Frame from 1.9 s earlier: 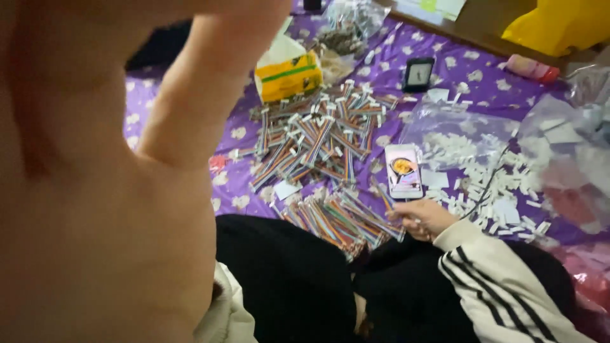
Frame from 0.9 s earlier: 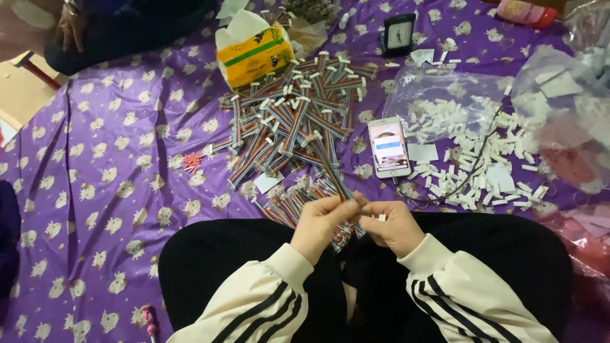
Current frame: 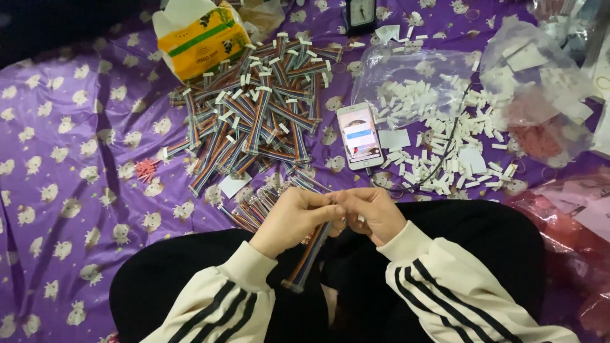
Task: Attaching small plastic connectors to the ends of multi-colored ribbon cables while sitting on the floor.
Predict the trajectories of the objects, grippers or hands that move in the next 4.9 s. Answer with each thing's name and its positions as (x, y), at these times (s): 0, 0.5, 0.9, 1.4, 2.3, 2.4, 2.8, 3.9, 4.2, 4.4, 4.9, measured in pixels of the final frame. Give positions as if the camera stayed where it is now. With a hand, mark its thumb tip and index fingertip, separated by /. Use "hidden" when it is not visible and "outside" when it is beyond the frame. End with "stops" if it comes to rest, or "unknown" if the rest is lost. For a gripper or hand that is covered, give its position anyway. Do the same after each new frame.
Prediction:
multi-colored ribbon cable: (313, 246) (313, 244) (318, 209) (307, 216) (306, 232) (306, 233) (302, 229) (298, 235) stops
handful of small white plastic connectors: (361, 219) (357, 220) (364, 206) (359, 214) (358, 210) (361, 209) (365, 204) (367, 206) (365, 206) (364, 206) (361, 209)
left hand: (340, 213)/(341, 215) (344, 211)/(347, 213) (329, 193)/(336, 193) (338, 210)/(343, 215) (339, 226)/(344, 227) (339, 225)/(344, 226) (332, 225)/(332, 231) (331, 222)/(330, 231) (330, 221)/(330, 230) (330, 222)/(328, 231) (330, 226)/(329, 233)
right hand: (339, 191)/(333, 200) (338, 196)/(336, 197) (359, 183)/(342, 180) (347, 194)/(341, 191) (341, 210)/(334, 209) (342, 214)/(334, 209) (351, 217)/(343, 205) stops

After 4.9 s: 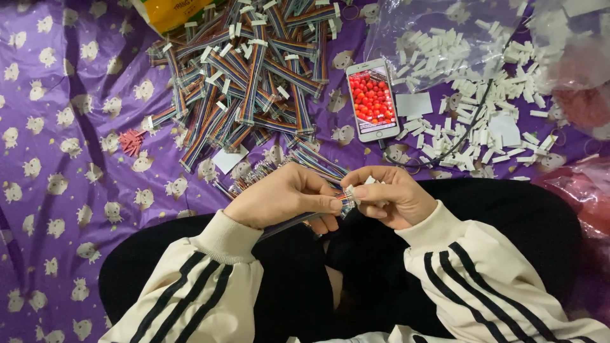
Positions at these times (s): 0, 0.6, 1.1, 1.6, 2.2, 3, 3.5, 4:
multi-colored ribbon cable: (301, 216) (302, 217) (302, 214) (303, 212) (305, 208) (306, 204) (302, 203) (292, 205)
left hand: (337, 206)/(336, 213) (336, 205)/(333, 213) (333, 205)/(333, 210) (335, 204)/(334, 211) (332, 202)/(338, 209) (328, 200)/(325, 215) (334, 201)/(327, 217) (323, 196)/(323, 206)
right hand: (360, 195)/(350, 181) (353, 190)/(343, 176) (352, 196)/(344, 182) (349, 197)/(346, 185) (345, 199)/(346, 189) (346, 195)/(345, 186) (343, 194)/(340, 187) (342, 196)/(340, 189)

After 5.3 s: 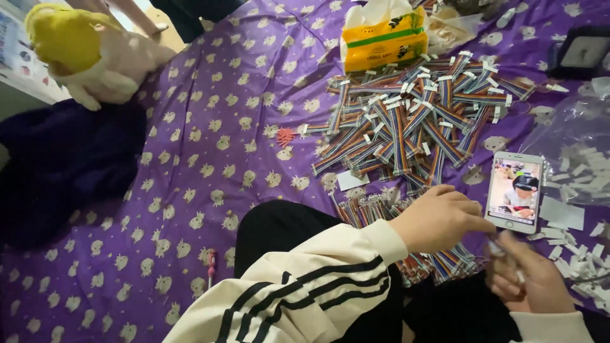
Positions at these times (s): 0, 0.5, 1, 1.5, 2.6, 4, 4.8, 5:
multi-colored ribbon cable: (491, 243) (493, 227) (488, 200) (497, 194) (470, 199) (461, 187) (465, 196) (461, 215)
handful of small white plastic connectors: (519, 276) (519, 271) (518, 265) (504, 283) hidden hidden hidden hidden
left hand: (466, 225)/(492, 225) (495, 238)/(492, 246) (503, 227)/(513, 231) (503, 230)/(495, 227) (277, 233)/(252, 217) (266, 232)/(256, 253) (328, 257)/(324, 259) (459, 271)/(452, 265)
right hand: (516, 235)/(496, 253) (495, 248)/(491, 245) (482, 246)/(485, 253) (489, 247)/(498, 268) (479, 237)/(461, 237) (461, 225)/(454, 224) (464, 240)/(450, 238) (460, 256)/(456, 257)

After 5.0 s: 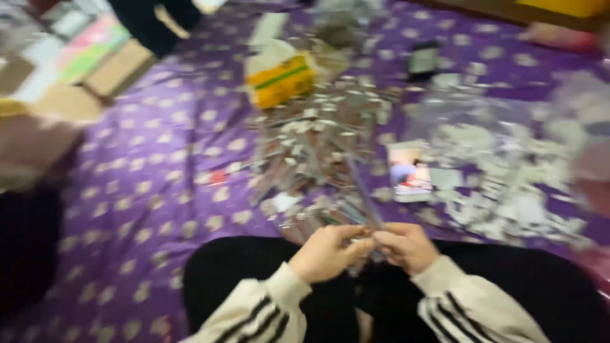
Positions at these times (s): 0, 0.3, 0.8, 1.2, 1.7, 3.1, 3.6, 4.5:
multi-colored ribbon cable: (365, 205) (371, 189) (372, 190) (355, 206) (371, 259) (374, 260) (375, 259) (375, 266)
handful of small white plastic connectors: hidden hidden (408, 234) (396, 248) hidden hidden hidden hidden
left hand: (367, 248)/(365, 246) (390, 221)/(389, 226) (382, 195)/(388, 201) (338, 166)/(346, 168) (398, 235)/(396, 239) (398, 229)/(398, 234) (396, 230)/(397, 235) (403, 227)/(401, 241)
right hand: (380, 238)/(378, 240) (385, 235)/(387, 236) (382, 233)/(389, 239) (367, 249)/(378, 258) (395, 216)/(396, 228) (405, 218)/(398, 225) (401, 217)/(402, 233) (394, 216)/(389, 225)

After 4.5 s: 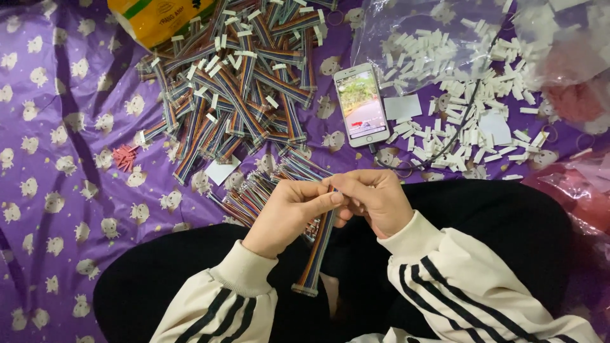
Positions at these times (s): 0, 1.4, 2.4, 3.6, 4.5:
multi-colored ribbon cable: (319, 246) (299, 227) (281, 229) stops
handful of small white plastic connectors: hidden (358, 196) (366, 208) (365, 212) hidden
left hand: (345, 193)/(344, 211) (333, 219)/(337, 226) (313, 215)/(312, 226) (313, 214)/(316, 222) (317, 213)/(318, 221)
right hand: (335, 175)/(332, 185) (334, 204)/(327, 189) (347, 197)/(330, 188) (338, 200)/(325, 188) (337, 202)/(324, 188)

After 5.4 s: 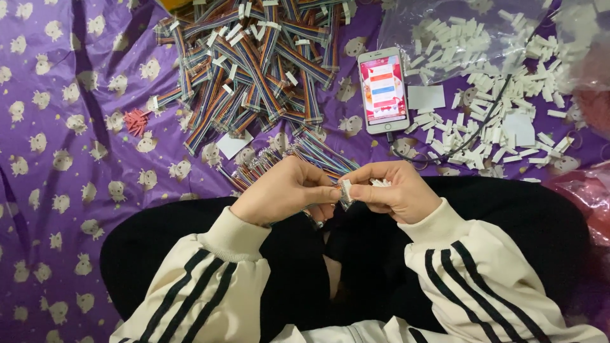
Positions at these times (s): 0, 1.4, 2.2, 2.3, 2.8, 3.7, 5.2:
multi-colored ribbon cable: (300, 208) (303, 219) (303, 219) (303, 219) (305, 195) (298, 191) (304, 201)
left hand: (335, 194)/(336, 202) (329, 187)/(342, 181) (332, 189)/(344, 190) (333, 188)/(345, 189) (336, 183)/(343, 187) (336, 187)/(340, 200) (334, 193)/(335, 199)

